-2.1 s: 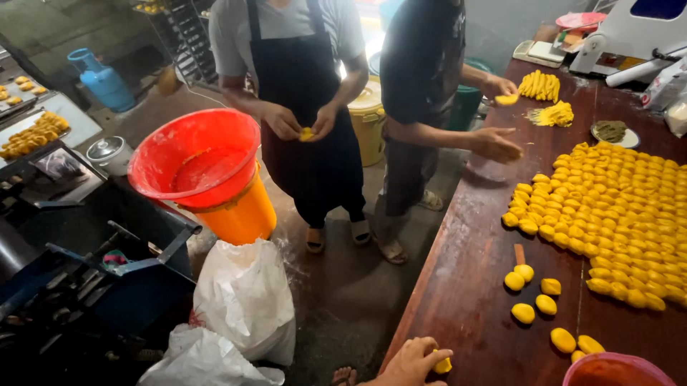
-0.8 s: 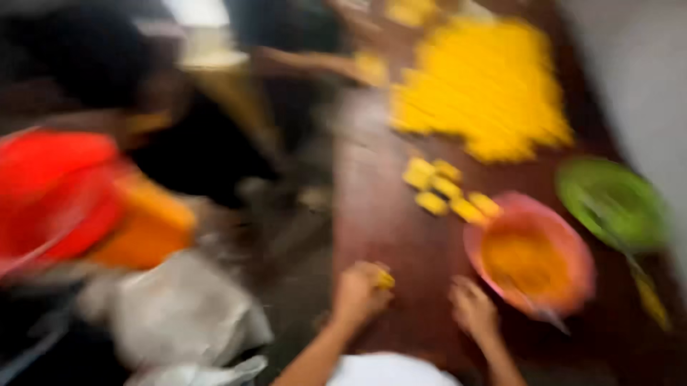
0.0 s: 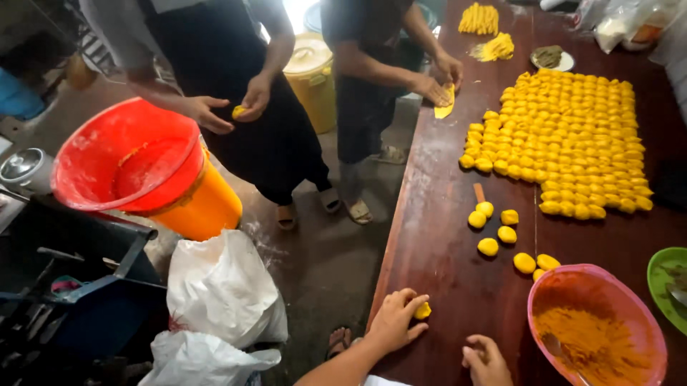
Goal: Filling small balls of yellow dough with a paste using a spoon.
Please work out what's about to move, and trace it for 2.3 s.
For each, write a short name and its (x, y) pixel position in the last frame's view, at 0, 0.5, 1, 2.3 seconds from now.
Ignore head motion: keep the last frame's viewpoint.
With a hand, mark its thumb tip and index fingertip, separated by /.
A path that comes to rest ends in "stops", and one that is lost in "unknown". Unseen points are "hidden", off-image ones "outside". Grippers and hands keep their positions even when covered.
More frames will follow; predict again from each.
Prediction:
left hand: (422, 327)/(426, 298) (424, 327)/(427, 298) (421, 321)/(425, 309) (484, 315)/(486, 283)
right hand: (469, 353)/(471, 341) (497, 349)/(500, 340) (487, 374)/(485, 365) outside

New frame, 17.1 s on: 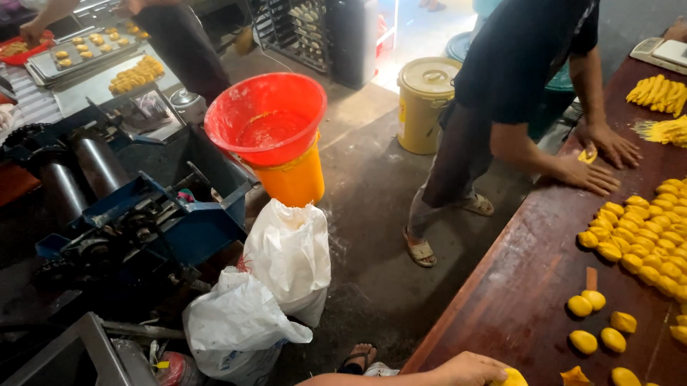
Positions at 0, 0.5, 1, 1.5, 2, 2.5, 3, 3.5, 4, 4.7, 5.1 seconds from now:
yellow dough ball: (512, 379) (514, 385) outside outside outside outside outside outside outside outside outside
left hand: (499, 375)/(509, 375) (501, 378)/(511, 376) (522, 371)/(540, 385) (547, 356)/outside (563, 372)/outside outside outside/(561, 385) outside outside outside/(501, 380) outside/(496, 384)

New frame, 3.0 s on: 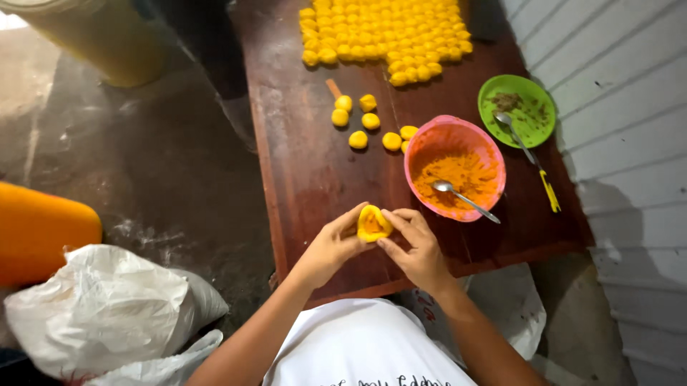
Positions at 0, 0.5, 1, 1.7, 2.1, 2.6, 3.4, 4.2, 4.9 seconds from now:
yellow dough ball: (372, 224) (371, 241) (357, 241) (350, 234) (349, 232) (356, 248) hidden (329, 151) (329, 151)
yellow dough ball: (367, 103) (367, 103) (367, 103) (367, 103) (367, 103) (367, 103) hidden hidden (322, 255)
metal spoon: (466, 200) (466, 200) (466, 200) (466, 200) (466, 200) (466, 200) (466, 200) (466, 200) (451, 205)
left hand: (364, 243)/(364, 202) (375, 257)/(371, 222) (354, 256)/(354, 228) (350, 245)/(347, 226) (346, 240)/(348, 231) (357, 255)/(357, 249) (368, 106)/(380, 86) (352, 219)/(347, 190) (348, 218)/(345, 201)
right hand: (377, 242)/(380, 213) (380, 245)/(381, 229) (361, 254)/(361, 232) (353, 244)/(352, 230) (355, 242)/(351, 231) (401, 237)/(395, 227) (409, 235)/(405, 225) (406, 235)/(401, 228) (466, 212)/(470, 211)

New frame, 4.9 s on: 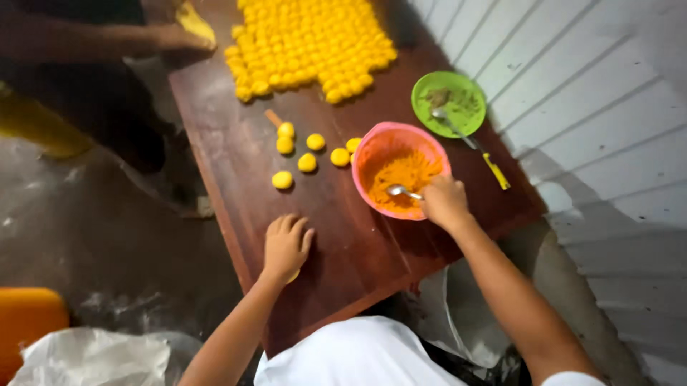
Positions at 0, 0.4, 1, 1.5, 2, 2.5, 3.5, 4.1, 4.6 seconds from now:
yellow dough ball: (292, 276) (283, 260) (369, 224) (369, 222) (336, 230) (332, 235) (330, 232) (337, 233) (339, 233)
metal spoon: (408, 193) (403, 180) (391, 184) (392, 199) (355, 211) (355, 231) (362, 226) (394, 190) (394, 190)
left hand: (311, 232)/(304, 216) (286, 262)/(276, 252) (375, 205)/(370, 214) (373, 207)/(369, 208) (321, 223)/(331, 217) (325, 221)/(336, 218) (329, 220)/(333, 216) (336, 233)/(334, 217) (333, 254)/(329, 212)
right hand: (423, 197)/(427, 194) (422, 192)/(420, 188) (408, 190)/(412, 193) (408, 208)/(407, 205) (396, 222)/(384, 220) (390, 237)/(362, 231) (395, 226)/(374, 225) (369, 230)/(360, 210) (342, 256)/(340, 216)

